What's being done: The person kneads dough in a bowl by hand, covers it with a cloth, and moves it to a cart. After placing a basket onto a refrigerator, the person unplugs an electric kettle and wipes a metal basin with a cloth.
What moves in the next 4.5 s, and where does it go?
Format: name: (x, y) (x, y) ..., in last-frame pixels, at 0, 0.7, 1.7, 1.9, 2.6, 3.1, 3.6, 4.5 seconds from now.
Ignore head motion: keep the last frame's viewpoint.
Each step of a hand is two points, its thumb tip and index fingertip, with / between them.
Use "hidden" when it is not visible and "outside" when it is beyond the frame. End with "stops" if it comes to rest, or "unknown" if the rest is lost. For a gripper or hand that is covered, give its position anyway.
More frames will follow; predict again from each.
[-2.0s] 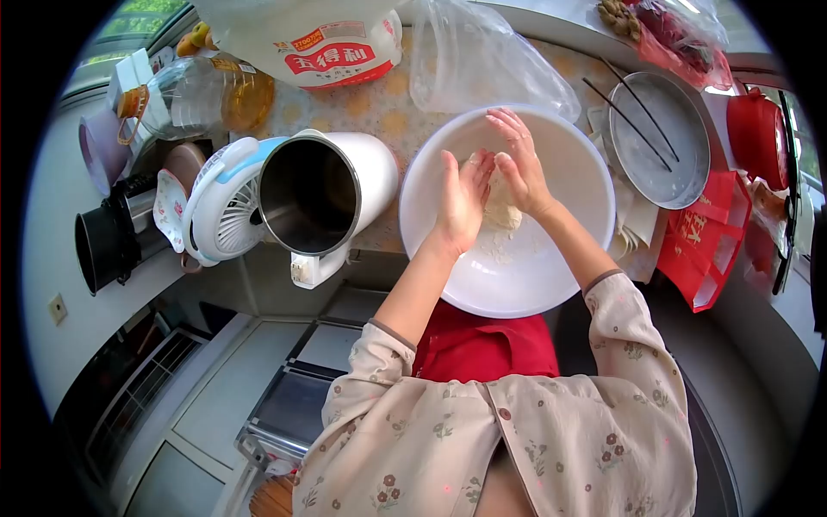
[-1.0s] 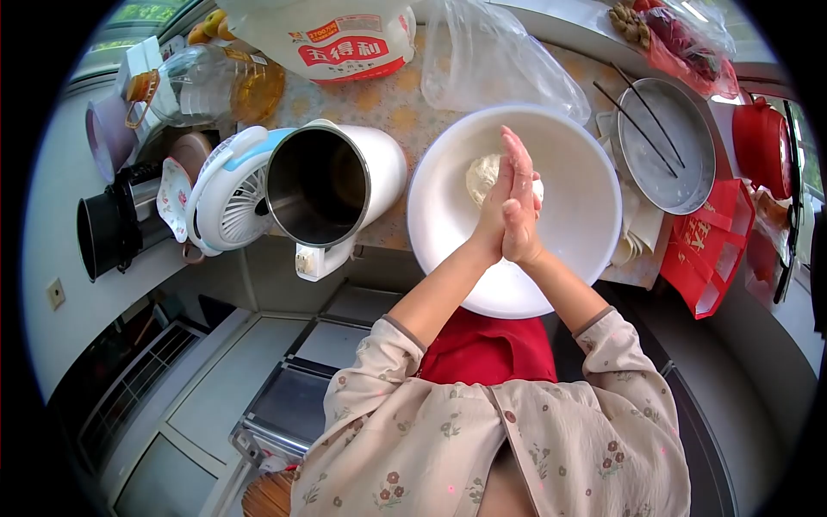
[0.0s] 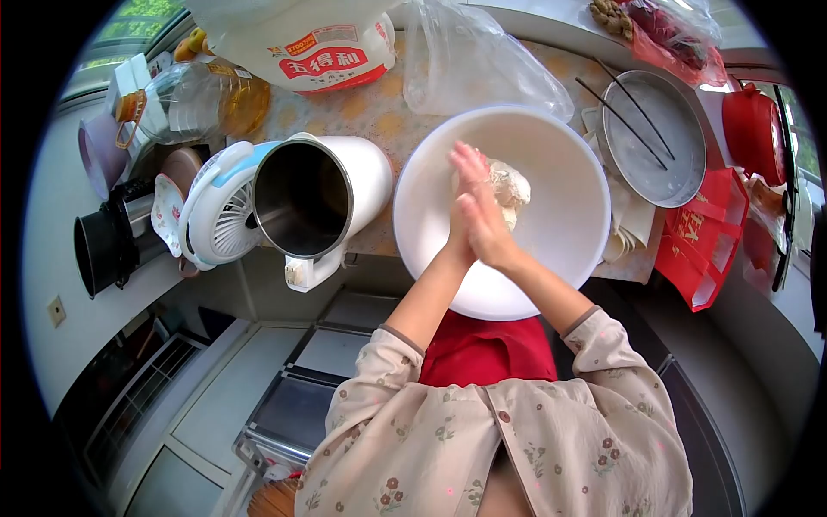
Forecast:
left hand: (466, 181)/(475, 150) (454, 174)/(463, 160) (451, 173)/(466, 151) (424, 183)/(474, 168) (461, 171)/(483, 198) (488, 207)/(502, 208) (452, 178)/(486, 172) (435, 230)/(415, 192)
right hand: (471, 193)/(462, 149) (474, 207)/(467, 170) (457, 213)/(453, 163) (461, 217)/(456, 178) (477, 224)/(475, 202) (495, 213)/(507, 173) (497, 227)/(504, 188) (516, 278)/(501, 258)

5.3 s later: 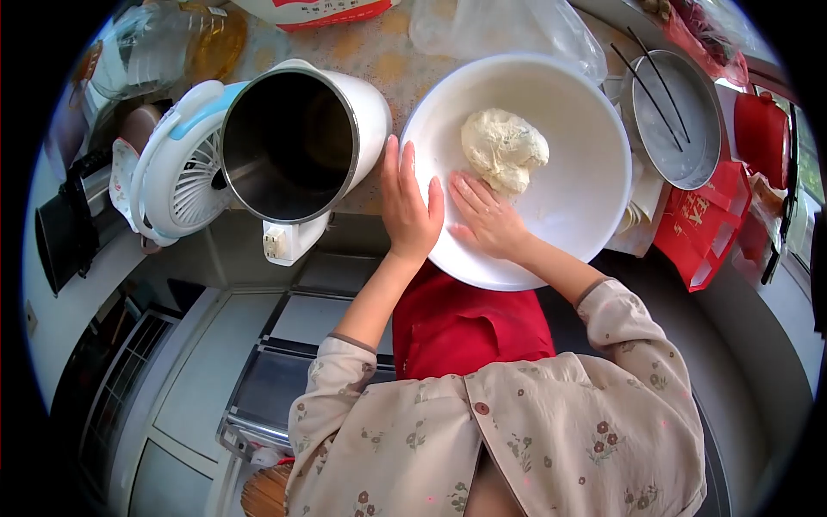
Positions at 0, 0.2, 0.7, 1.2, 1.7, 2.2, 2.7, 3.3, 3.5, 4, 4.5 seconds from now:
lump of dough: (504, 150) (504, 150) (504, 150) (504, 150) (504, 150) (504, 150) (522, 148) (523, 156) (523, 156) (510, 161) (486, 203)
left hand: (433, 178)/(408, 144) (431, 181)/(410, 145) (429, 183)/(405, 146) (442, 194)/(406, 146) (442, 199)/(403, 146) (437, 192)/(402, 147) (439, 184)/(407, 147) stops
right hand: (455, 225)/(457, 179) (468, 239)/(464, 198) (418, 186)/(431, 140) (431, 224)/(420, 179) (430, 225)/(419, 180) (468, 225)/(462, 198) (531, 141)/(556, 125) (514, 243)/(488, 222) (477, 235)/(459, 200) (515, 155)/(528, 130) (516, 177)/(553, 149)

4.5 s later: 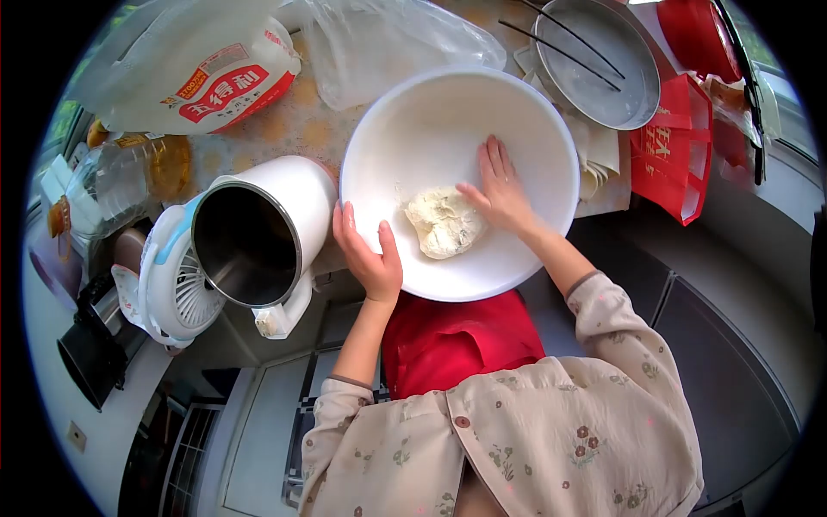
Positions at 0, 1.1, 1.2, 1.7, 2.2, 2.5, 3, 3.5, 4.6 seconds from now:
lump of dough: (446, 221) (446, 221) (446, 221) (446, 221) (446, 221) (446, 221) (446, 221) (446, 221) (458, 233)
right hand: (461, 188)/(488, 147) (480, 193)/(496, 146) (469, 174)/(470, 123) (442, 180)/(422, 141) (452, 189)/(438, 152) (436, 196)/(418, 161) (463, 219)/(445, 183) (430, 222)/(411, 176) (453, 248)/(448, 212)

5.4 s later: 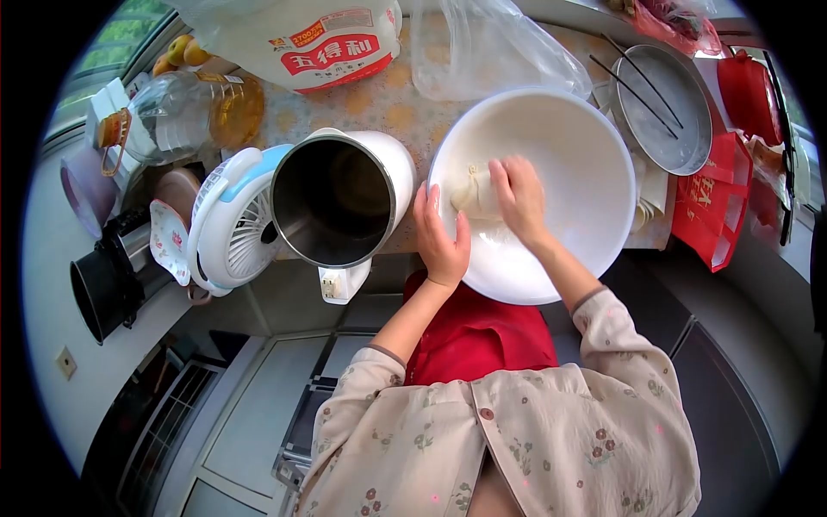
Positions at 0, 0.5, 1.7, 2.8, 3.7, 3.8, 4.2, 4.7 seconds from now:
lump of dough: (481, 194) (491, 194) (494, 187) (504, 195) (528, 198) (529, 188) (528, 164) (529, 159)
large white mixing bowl: (531, 195) (528, 189) (546, 203) (546, 200) (549, 205) (550, 204) (548, 195) (549, 202)
left hand: (460, 214)/(434, 188) (458, 216)/(433, 189) (463, 230)/(437, 201) (459, 178)/(451, 160) stops
right hand: (492, 167)/(498, 178) (459, 167)/(465, 165) (507, 152)/(507, 148) (481, 158)/(485, 158) (538, 218)/(558, 193) (528, 212)/(543, 196) (502, 149)/(514, 148) (535, 139)/(551, 120)

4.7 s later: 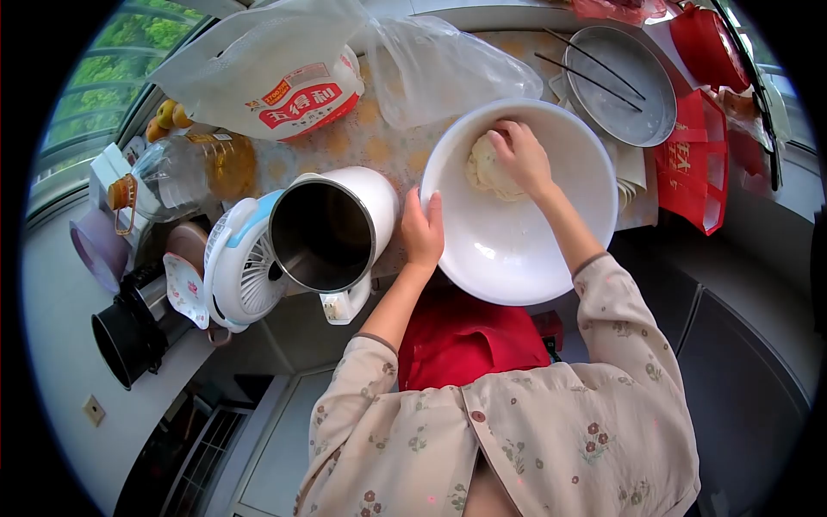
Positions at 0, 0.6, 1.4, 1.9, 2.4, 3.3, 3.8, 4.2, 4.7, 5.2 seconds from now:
lump of dough: (499, 165) (512, 214) (489, 209) (480, 212) (477, 212) (532, 238) (514, 216) (511, 224) (493, 238) (482, 223)
right hand: (495, 145)/(508, 124) (483, 223)/(492, 217) (499, 182)/(501, 185) (452, 214)/(460, 212) (464, 178)/(466, 173) (517, 240)/(530, 236) (475, 213)/(481, 206) (503, 195)/(506, 185) (467, 232)/(475, 229) (494, 201)/(500, 173)

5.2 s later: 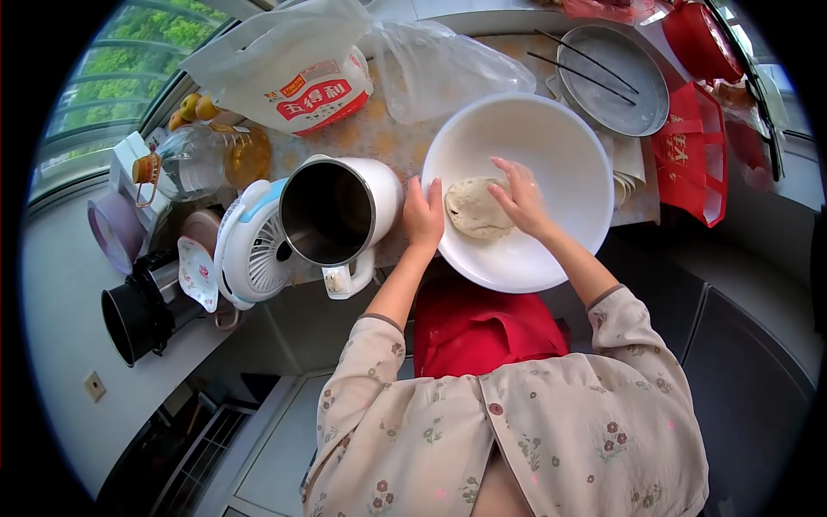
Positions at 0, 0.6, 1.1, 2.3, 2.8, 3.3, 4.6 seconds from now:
lump of dough: (479, 208) (476, 215) (548, 207) (528, 186) (499, 185) (493, 187) (473, 202)
right hand: (490, 187)/(496, 161) (488, 235)/(492, 208) (548, 236)/(549, 200) (534, 182)/(544, 169) (468, 188)/(475, 181) (517, 177)/(518, 170) (467, 213)/(491, 177)

